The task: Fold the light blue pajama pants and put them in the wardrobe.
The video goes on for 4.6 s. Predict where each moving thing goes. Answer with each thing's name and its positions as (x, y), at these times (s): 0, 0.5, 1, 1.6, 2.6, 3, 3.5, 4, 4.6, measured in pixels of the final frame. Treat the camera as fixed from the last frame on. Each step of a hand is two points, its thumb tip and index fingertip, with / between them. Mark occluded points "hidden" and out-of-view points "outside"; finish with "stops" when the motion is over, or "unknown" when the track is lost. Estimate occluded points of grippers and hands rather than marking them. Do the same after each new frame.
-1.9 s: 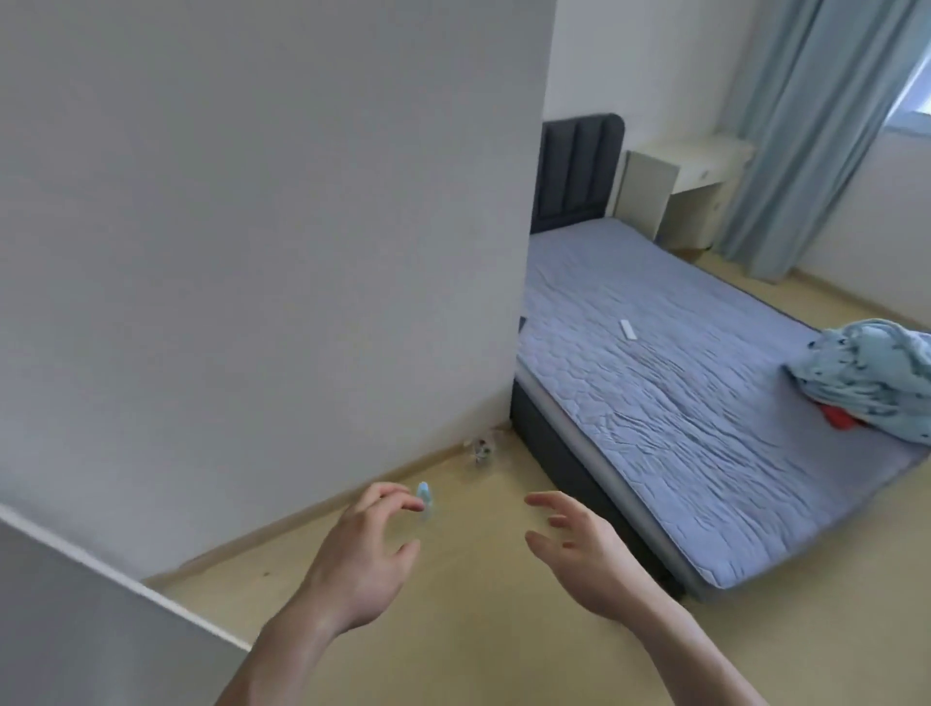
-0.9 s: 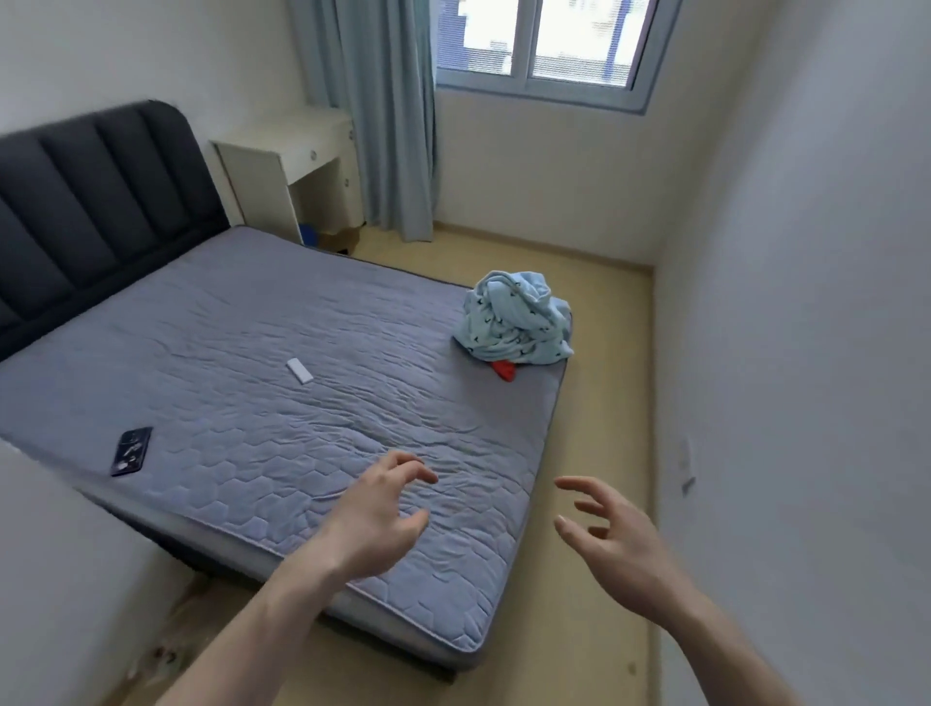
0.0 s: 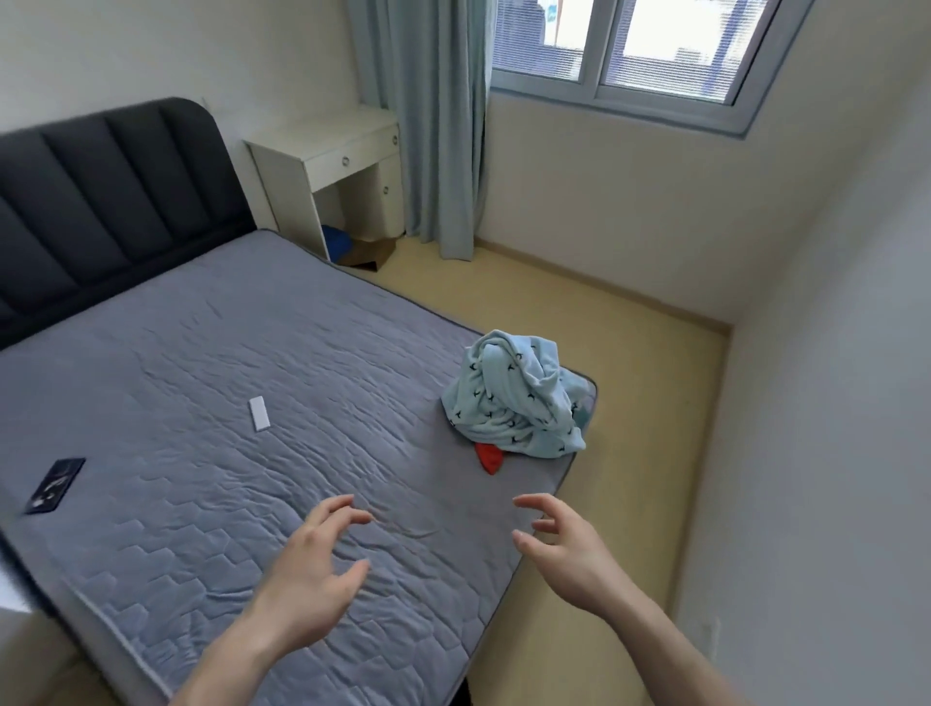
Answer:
light blue pajama pants: (514, 381) (514, 381) (514, 381) (512, 360) (379, 482) (350, 499) (444, 503) (411, 508) (403, 513)
left hand: (365, 562)/(373, 527) (445, 401)/(446, 381) (467, 382)/(462, 370) (469, 385)/(465, 377) (376, 412)/(374, 426) (297, 404)/(281, 437) (456, 488)/(420, 462) (345, 432)/(362, 433) (332, 481)/(317, 462)
right hand: (514, 526)/(512, 498) (562, 410)/(563, 388) (561, 371)/(549, 370) (517, 336)/(521, 334) (448, 401)/(439, 370) (431, 449)/(424, 457) (404, 410)/(398, 416) (403, 437)/(382, 409) (440, 432)/(420, 447)

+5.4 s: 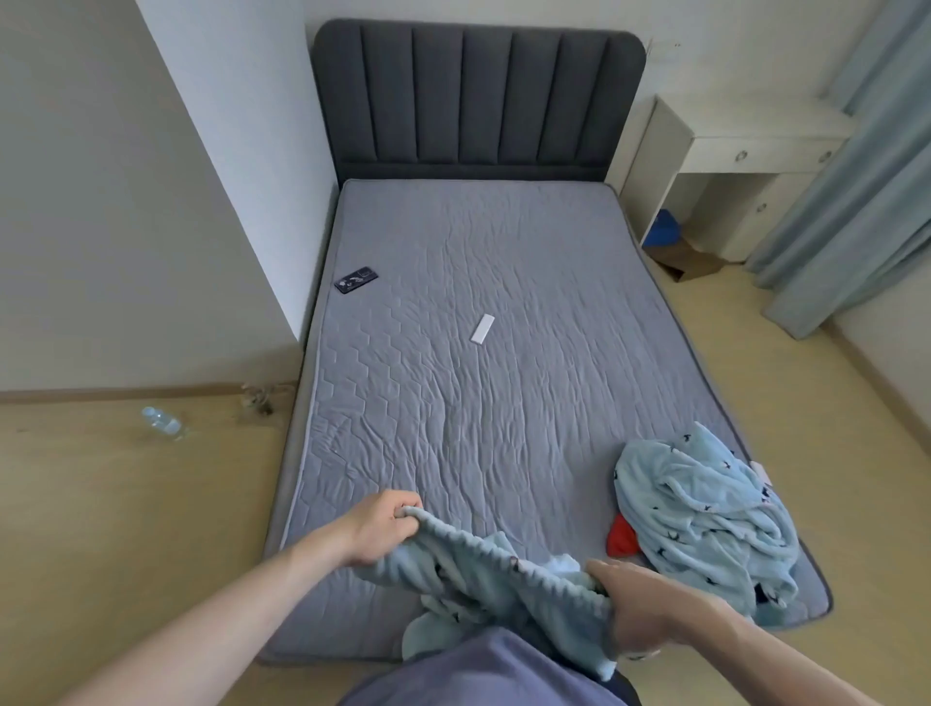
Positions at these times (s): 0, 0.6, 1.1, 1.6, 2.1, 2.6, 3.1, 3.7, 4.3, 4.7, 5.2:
light blue pajama pants: (502, 590) (489, 534) (455, 180) (471, 282) (478, 451) (476, 482) (480, 484) (510, 459) (512, 455) (507, 446) (513, 431)
left hand: (411, 526)/(401, 531) (398, 505)/(371, 509) outside (341, 287)/(359, 261) (410, 552)/(412, 552) (425, 619)/(425, 614) (438, 588)/(422, 574) (555, 558)/(562, 531) (457, 448)/(442, 439) (465, 443)/(420, 430) (473, 439)/(418, 429)
right hand: (607, 651)/(599, 604) (582, 474)/(584, 466) (618, 65)/(617, 54) (584, 280)/(586, 265) (560, 528)/(549, 531) (546, 605)/(535, 603) (528, 595)/(519, 582) (584, 529)/(574, 521) (531, 458)/(525, 454) (494, 429)/(497, 432) (553, 426)/(552, 431)

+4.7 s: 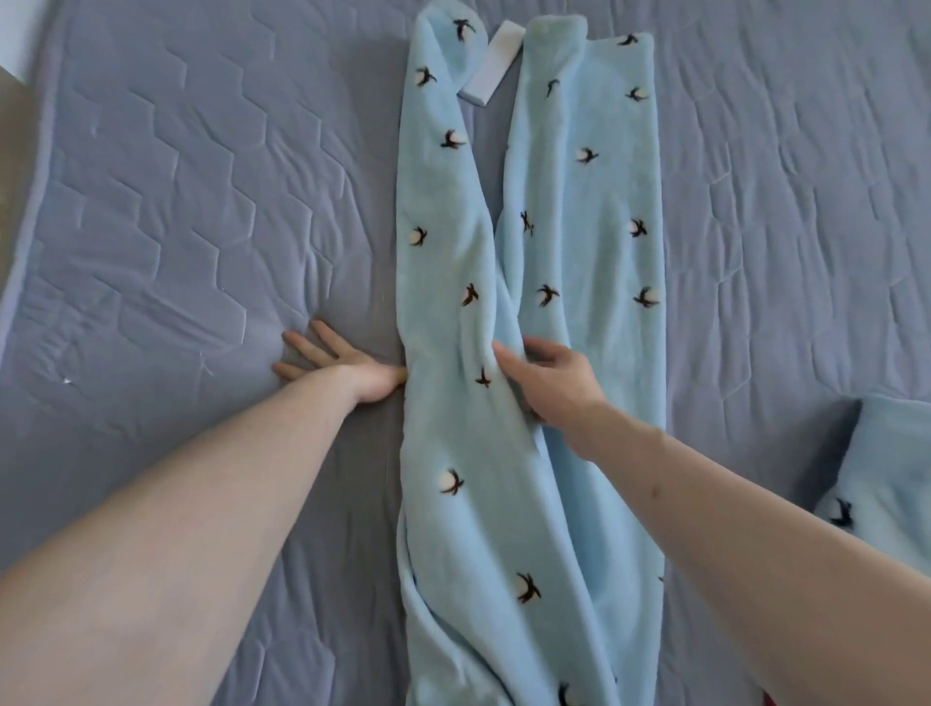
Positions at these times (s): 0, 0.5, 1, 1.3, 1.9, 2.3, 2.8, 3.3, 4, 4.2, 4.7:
light blue pajama pants: (524, 393) (548, 358) (544, 332) (546, 314) (548, 294) (550, 324) (549, 385) (552, 457) (534, 475) (538, 504) (569, 483)
left hand: (421, 359)/(311, 323) (440, 355)/(303, 321) (420, 356)/(299, 312) (424, 351)/(297, 309) (422, 349)/(295, 307) (423, 347)/(295, 305) (433, 356)/(302, 318) (461, 652)/(425, 610) outside outside outside
right hand: (492, 345)/(500, 348) (689, 361)/(685, 379) (570, 200)/(609, 167) (506, 156)/(532, 158) (596, 125)/(605, 144) (591, 218)/(628, 232) (612, 342)/(646, 355) (646, 543)/(672, 560) outside outside outside/(690, 690)

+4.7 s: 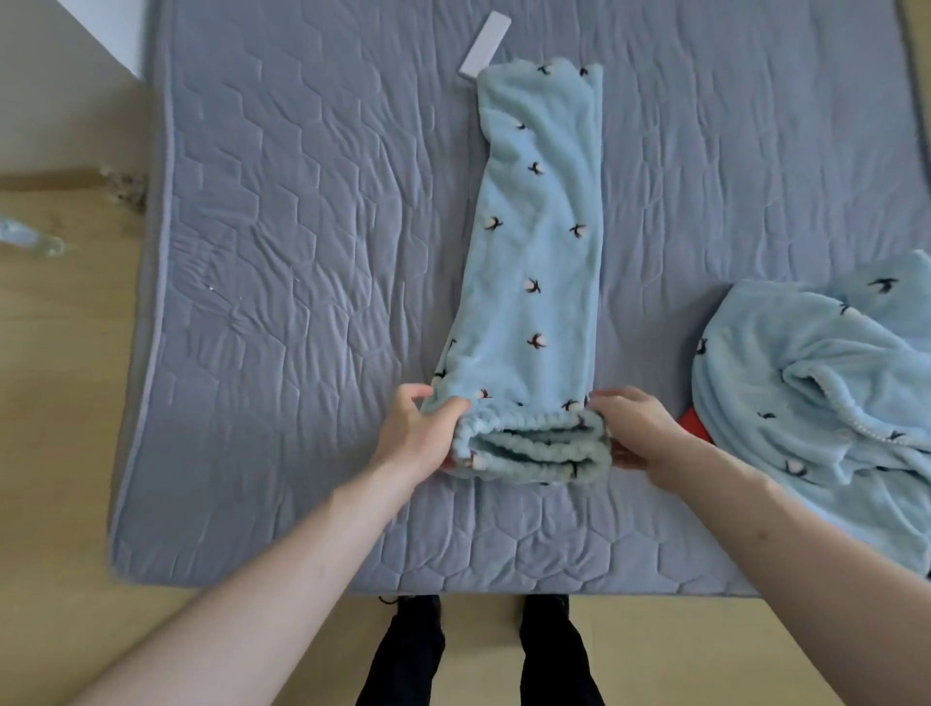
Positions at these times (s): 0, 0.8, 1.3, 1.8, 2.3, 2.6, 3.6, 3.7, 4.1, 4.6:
light blue pajama pants: (527, 313) (528, 271) (526, 313) (505, 473) (505, 351) (509, 340) (505, 430) (496, 454) (479, 617) hidden
left hand: (464, 393)/(440, 396) (464, 354)/(436, 362) (475, 418)/(459, 426) (440, 599)/(423, 614) (406, 279)/(414, 307) (463, 252)/(452, 221) (460, 384)/(448, 384) (443, 414)/(430, 414) outside/(302, 637) unknown
right hand: (583, 407)/(583, 401) (552, 378)/(592, 369) (559, 429)/(574, 428) (568, 586)/(594, 583) (606, 278)/(606, 298) (536, 405)/(580, 408) (592, 390)/(601, 385) (588, 393)/(597, 380) (721, 591)/(671, 415) unknown

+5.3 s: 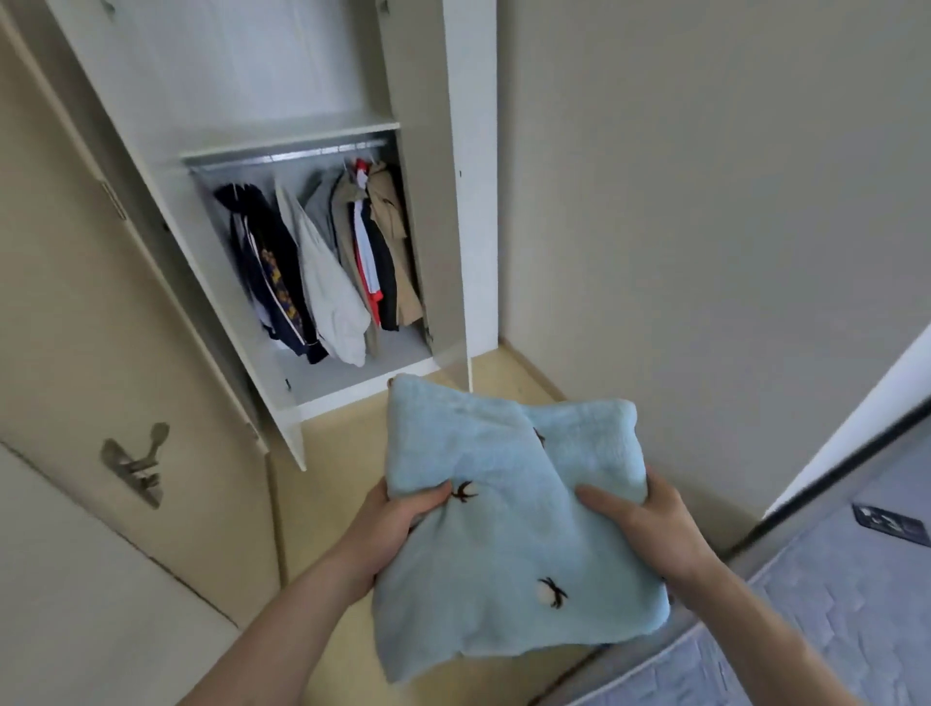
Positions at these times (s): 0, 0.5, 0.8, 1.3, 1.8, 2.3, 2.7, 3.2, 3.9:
light blue pajama pants: (516, 524) (384, 307) (339, 246) (319, 167) (304, 118) (268, 96) (245, 94) (237, 111) (224, 102)
left hand: (455, 484)/(449, 471) (335, 290)/(329, 292) (294, 227)/(288, 235) (280, 150)/(279, 153) (272, 103)/(268, 103) (241, 76)/(238, 86) (223, 75)/(225, 87) (210, 82)/(190, 78) (227, 120)/(214, 98)
right hand: (578, 492)/(590, 470) (424, 274)/(435, 267) (373, 216)/(383, 207) (350, 146)/(359, 140) (328, 101)/(337, 99) (289, 80)/(299, 83) (267, 79)/(281, 82) (243, 101)/(246, 101) (245, 109)/(240, 101)

